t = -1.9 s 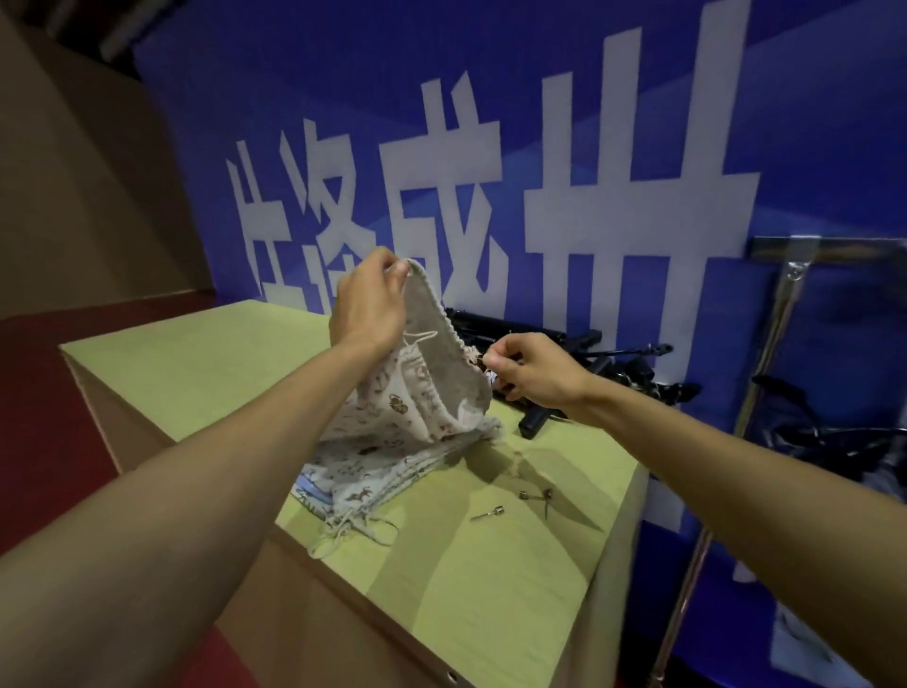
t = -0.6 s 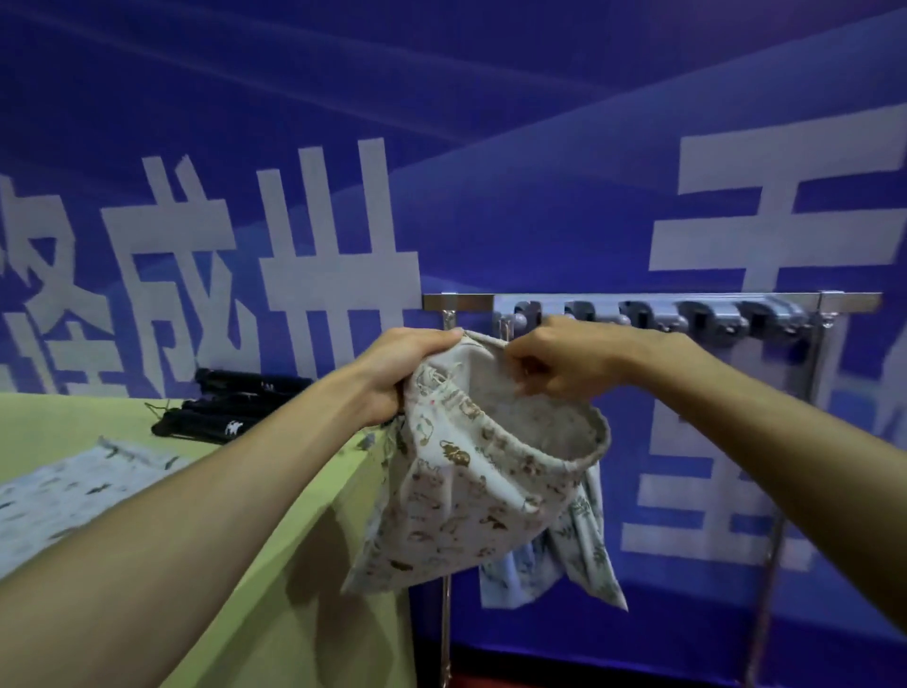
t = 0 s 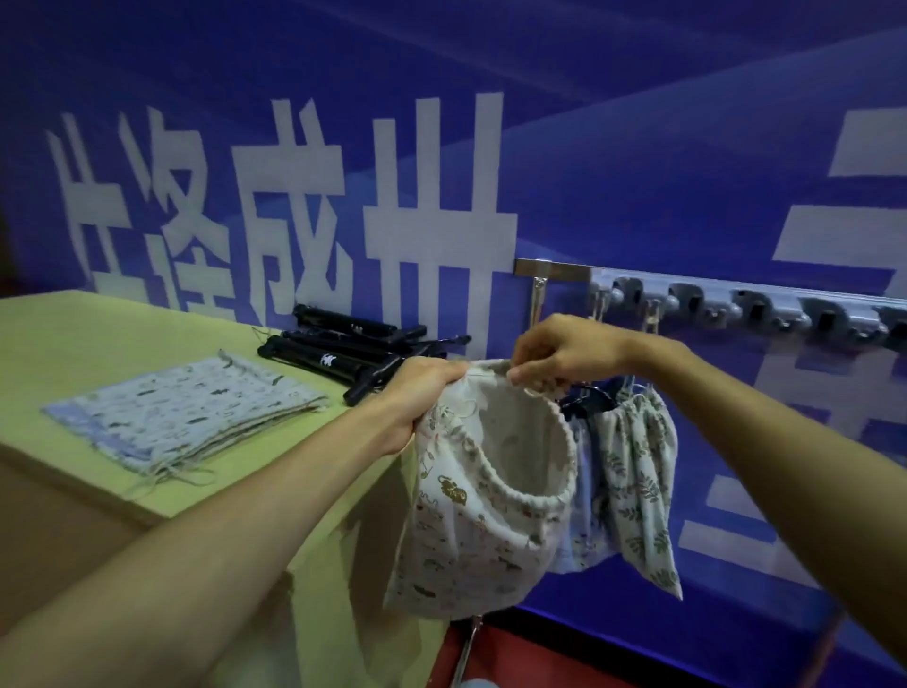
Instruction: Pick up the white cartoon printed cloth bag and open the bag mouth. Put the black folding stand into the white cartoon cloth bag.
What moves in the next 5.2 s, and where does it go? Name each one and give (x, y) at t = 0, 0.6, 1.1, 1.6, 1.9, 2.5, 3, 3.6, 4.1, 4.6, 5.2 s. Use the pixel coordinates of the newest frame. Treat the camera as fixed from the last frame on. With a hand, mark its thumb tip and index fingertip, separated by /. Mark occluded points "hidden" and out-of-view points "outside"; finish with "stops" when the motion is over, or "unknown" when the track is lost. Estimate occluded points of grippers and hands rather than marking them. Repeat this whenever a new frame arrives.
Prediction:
white cartoon-print drawstring bag: (479, 496) (409, 504) (397, 500) (403, 498) (410, 495) (473, 446) (470, 451) (466, 427) (479, 458) (486, 470) (522, 489)
black folding stand (pump-like) with white emblem: (329, 362) (329, 362) (325, 360) (312, 323) (347, 267) (610, 304) (617, 384) (647, 410) (643, 414) (595, 429) (580, 437)
left hand: (471, 368)/(481, 384) (377, 403)/(378, 421) (377, 401)/(376, 419) (370, 403)/(375, 418) (373, 385)/(381, 403) (464, 327)/(470, 343) (455, 336)/(461, 339) (441, 313)/(445, 313) (499, 348)/(496, 357) (556, 350)/(560, 364) (542, 340)/(556, 351)
right hand: (506, 376)/(520, 386) (381, 351)/(383, 352) (343, 376)/(359, 367) (335, 338)/(347, 330) (385, 294)/(395, 284) (577, 352)/(593, 343) (620, 436)/(624, 415) (677, 452)/(669, 432) (678, 454)/(680, 439) (633, 465)/(634, 442) (582, 470)/(578, 410)

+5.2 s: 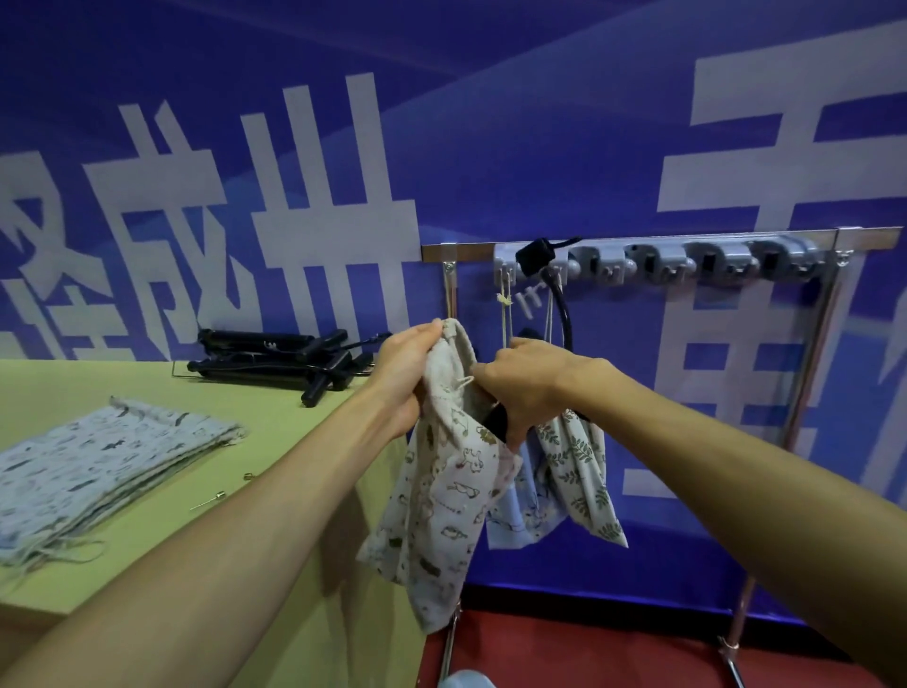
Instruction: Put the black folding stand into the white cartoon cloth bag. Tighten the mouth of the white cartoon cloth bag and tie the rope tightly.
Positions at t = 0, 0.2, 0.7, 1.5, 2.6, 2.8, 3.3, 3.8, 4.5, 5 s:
white cartoon-print drawstring bag: (446, 482) (433, 514) (464, 538) (438, 515) (416, 506) (416, 505) (446, 528) (404, 533) (418, 506) (401, 509)
black folding stand (pump-like) with white emblem: (493, 418) (487, 411) (481, 395) (399, 382) (367, 385) (367, 388) (381, 378) (390, 386) (395, 375) (388, 380)
left hand: (443, 326)/(459, 336) (453, 372)/(470, 380) (492, 414)/(499, 411) (415, 357)/(424, 376) (390, 393)/(392, 400) (389, 399)/(384, 409) (403, 395)/(412, 401) (416, 399)/(415, 407) (419, 386)/(423, 388) (409, 393)/(410, 390)
right hand: (503, 450)/(493, 391) (499, 430)/(478, 381) (486, 411)/(469, 378) (479, 421)/(491, 414) (465, 402)/(472, 394) (453, 378)/(450, 376) (404, 436)/(394, 437) (393, 450)/(407, 448) (424, 396)/(405, 397) (426, 404)/(425, 388)

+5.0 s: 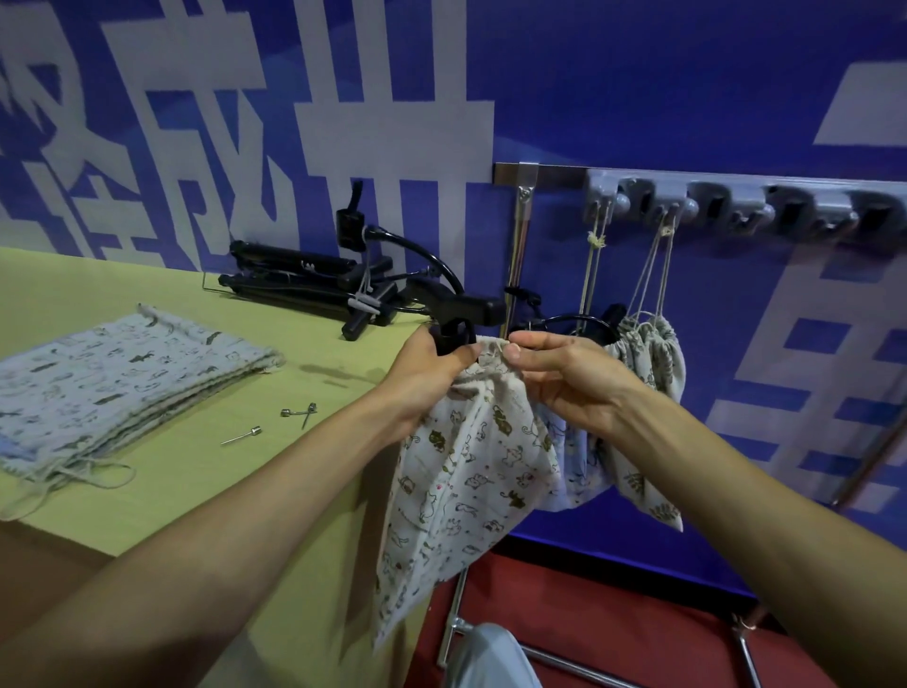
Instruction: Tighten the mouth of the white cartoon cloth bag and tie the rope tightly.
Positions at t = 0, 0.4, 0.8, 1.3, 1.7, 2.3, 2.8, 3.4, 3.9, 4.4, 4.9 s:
white cartoon-print drawstring bag: (461, 475) (443, 480) (437, 485) (442, 488) (450, 480) (626, 491) (587, 520) (715, 507) (769, 476) (771, 394) (736, 402)
black folding stand (pump-like) with white emblem: (453, 323) (452, 326) (452, 332) (420, 332) (438, 338) (547, 342) (652, 355) (728, 396) (795, 356) (752, 283) (749, 308)
left hand: (478, 342)/(477, 338) (474, 345)/(472, 340) (472, 352)/(476, 352) (455, 345)/(458, 347) (466, 351)/(459, 346) (519, 302)/(506, 311) (589, 355)/(586, 358) (707, 313)/(701, 317) (769, 281)/(772, 299) (734, 209)/(738, 233) (713, 245)/(718, 261)
right hand: (504, 359)/(501, 339) (499, 369)/(492, 376) (472, 399)/(468, 376) (488, 372)/(471, 337) (484, 342)/(481, 316) (538, 250)/(530, 236) (600, 263)/(585, 251) (706, 242)/(677, 239) (794, 279)/(801, 287) (779, 194)/(779, 198) (767, 232)/(753, 234)

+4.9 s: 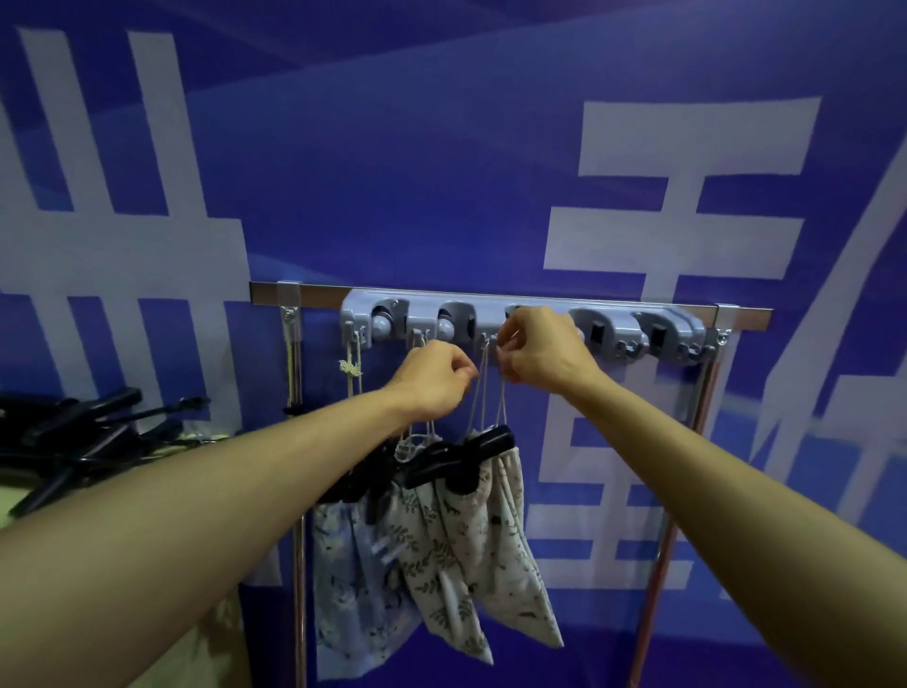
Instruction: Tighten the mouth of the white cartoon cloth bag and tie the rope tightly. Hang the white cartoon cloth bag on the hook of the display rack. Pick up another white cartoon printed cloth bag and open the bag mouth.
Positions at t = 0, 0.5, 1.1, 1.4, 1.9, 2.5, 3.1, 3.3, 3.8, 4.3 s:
black folding stand (pump-like) with white emblem: (461, 460) (459, 486) stops
left hand: (465, 367)/(474, 381) (179, 445)/(205, 440) outside outside outside outside outside outside (78, 244)/(96, 288) (307, 517)/(286, 572)
right hand: (509, 351)/(499, 353) (241, 420)/(233, 421) outside outside outside outside outside outside (36, 332)/outside (370, 566)/(359, 573)

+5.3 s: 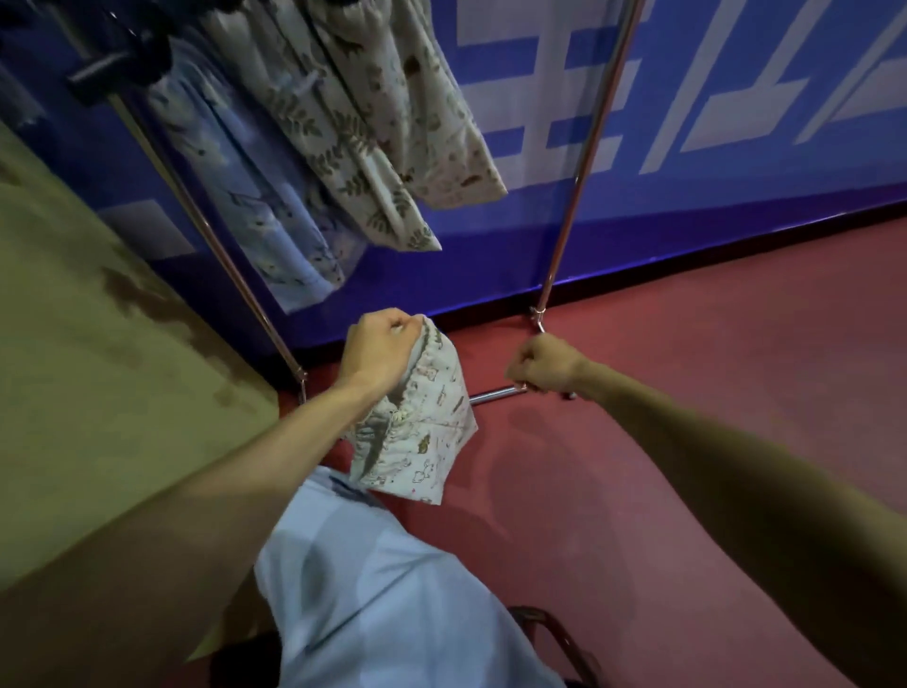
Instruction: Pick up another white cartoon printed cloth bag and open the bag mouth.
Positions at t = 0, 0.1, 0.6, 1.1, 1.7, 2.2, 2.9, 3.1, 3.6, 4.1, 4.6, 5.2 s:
second white cartoon-print drawstring bag: (418, 418) (400, 413) (369, 399) (405, 444) (421, 384) (390, 248) outside hidden outside outside outside outside
small metal inflation needle: hidden hidden (435, 487) hidden hidden (470, 171) hidden hidden hidden hidden hidden hidden
left hand: (418, 310)/(419, 327) (409, 316)/(412, 333) (397, 363)/(400, 379) (405, 400)/(406, 415) (426, 324)/(429, 343) (382, 49)/(393, 104) unknown
right hand: (509, 373)/(517, 385) (489, 388)/(492, 401) (455, 475)/(459, 476) (440, 514)/(443, 498) (480, 421)/(481, 422) (481, 158)/(483, 170) unknown

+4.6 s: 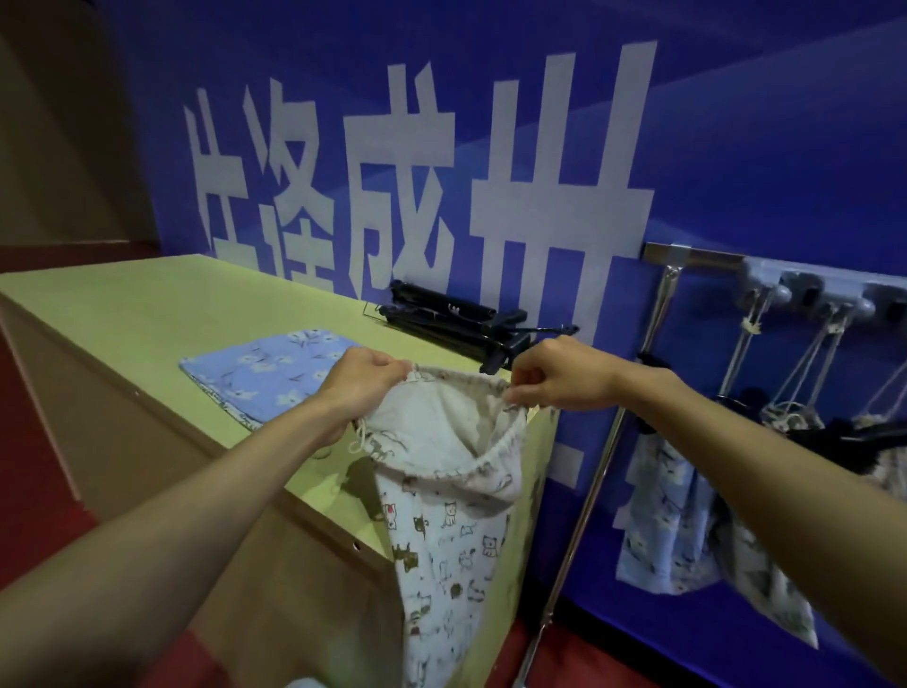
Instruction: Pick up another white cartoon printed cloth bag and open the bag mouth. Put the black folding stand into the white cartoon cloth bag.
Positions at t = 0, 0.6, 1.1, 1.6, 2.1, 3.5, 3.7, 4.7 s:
second white cartoon-print drawstring bag: (446, 504) (474, 452) (478, 437) (485, 415) (516, 418) (627, 482) (686, 511) (680, 588)
black folding stand (pump-like) with small white lettering: (453, 308) (444, 304) (445, 302) (470, 220) (624, 214) outside outside (814, 455)
left hand: (410, 358)/(391, 378) (436, 350)/(424, 366) (437, 345)/(441, 359) (450, 311)/(458, 322) (509, 273)/(512, 287) (746, 334)/(746, 365) (782, 347)/(790, 370) (698, 457)/(684, 438)
right hand: (501, 393)/(521, 400) (479, 314)/(489, 314) (484, 315)/(489, 316) (511, 241)/(518, 233) (652, 270)/(668, 253) (871, 477)/outside (827, 502)/(818, 467) (792, 427)/(797, 430)

